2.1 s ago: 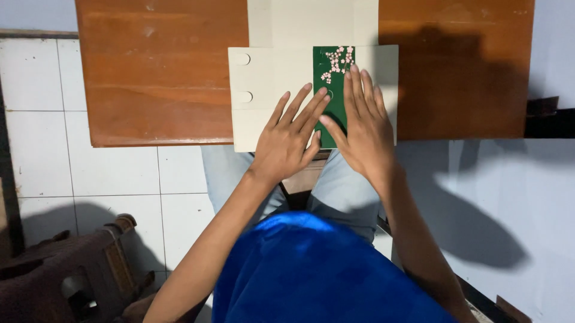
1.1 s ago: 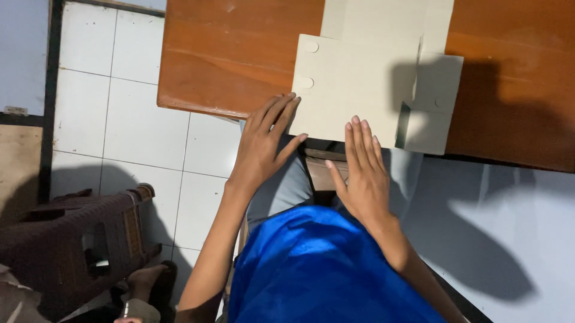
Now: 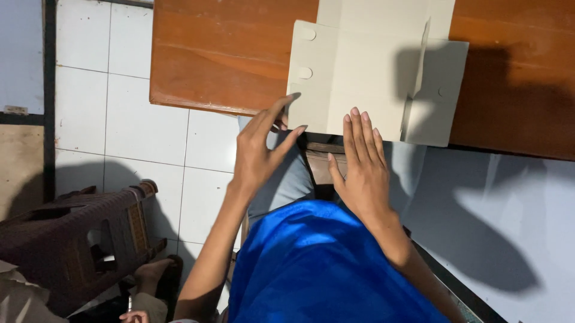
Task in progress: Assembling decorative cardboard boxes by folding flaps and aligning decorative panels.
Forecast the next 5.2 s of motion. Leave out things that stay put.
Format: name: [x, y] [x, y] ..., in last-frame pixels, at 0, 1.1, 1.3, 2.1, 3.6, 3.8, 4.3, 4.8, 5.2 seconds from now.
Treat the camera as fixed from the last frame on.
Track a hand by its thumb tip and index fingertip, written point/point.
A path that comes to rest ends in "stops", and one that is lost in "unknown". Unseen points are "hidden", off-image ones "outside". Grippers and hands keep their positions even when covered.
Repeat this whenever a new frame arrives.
cream and green floral cardboard box blank: [382, 39] [381, 40] [381, 40] [376, 40] [375, 38] [373, 38] [374, 34] [385, 28] [386, 28]
left hand: [302, 129]/[288, 96] [339, 135]/[338, 105] [339, 137]/[335, 103] [333, 136]/[330, 105] [313, 143]/[328, 128] [311, 142]/[328, 127] [311, 143]/[330, 126] [313, 150]/[334, 129] [318, 150]/[333, 131]
right hand: [331, 155]/[345, 117] [343, 131]/[348, 118] [342, 132]/[348, 118] [339, 126]/[344, 115] [295, 89]/[306, 58] [285, 85]/[294, 42] [293, 89]/[288, 65] [298, 84]/[291, 59] [335, 86]/[327, 68]

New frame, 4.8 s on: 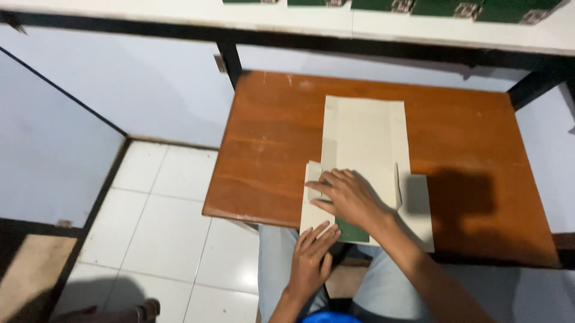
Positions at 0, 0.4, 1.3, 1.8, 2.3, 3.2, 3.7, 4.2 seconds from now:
left hand: [326, 249]/[340, 232] [330, 248]/[340, 233] [338, 222]/[342, 203] [335, 218]/[339, 201] [331, 217]/[340, 194] [339, 190]/[343, 163] [340, 193]/[342, 168] [339, 193]/[344, 164]
right hand: [313, 200]/[308, 184] [338, 201]/[332, 190] [320, 210]/[334, 186] [318, 196]/[332, 171] [316, 162]/[329, 143] [346, 169]/[342, 155] [320, 159]/[339, 142] [386, 181]/[382, 164]

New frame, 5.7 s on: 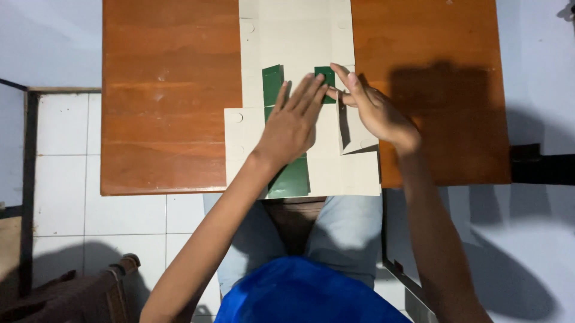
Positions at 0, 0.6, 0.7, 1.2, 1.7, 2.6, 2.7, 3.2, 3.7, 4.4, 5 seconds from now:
left hand: [304, 118]/[323, 86] [311, 118]/[325, 89] [311, 118]/[324, 89] [312, 117]/[324, 88] [311, 118]/[323, 88] [319, 71]/[323, 41] [319, 71]/[322, 42] [317, 74]/[319, 45] [319, 80]/[322, 70] [298, 83]/[307, 70] [263, 81]/[266, 63]
right hand: [352, 76]/[333, 64] [338, 75]/[354, 36] [340, 66]/[354, 31] [330, 64]/[355, 23] [326, 58]/[330, 29] [323, 68]/[325, 38] [322, 66]/[325, 36] [315, 42]/[316, 17] [232, 51]/[256, 40] [274, 55]/[292, 35] [263, 57]/[290, 43]

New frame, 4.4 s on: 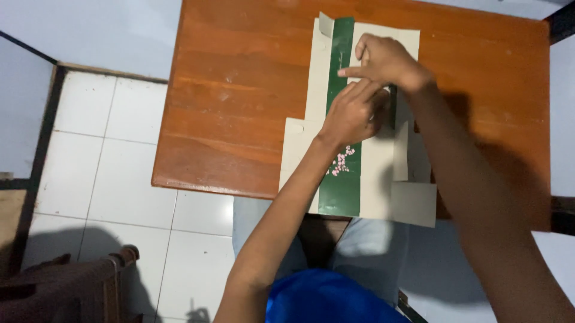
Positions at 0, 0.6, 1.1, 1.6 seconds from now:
left hand: [369, 106]/[382, 96] [335, 100]/[339, 83] stops
right hand: [341, 75]/[361, 60] [333, 76]/[358, 67] [328, 57]/[364, 62] [317, 19]/[351, 49]

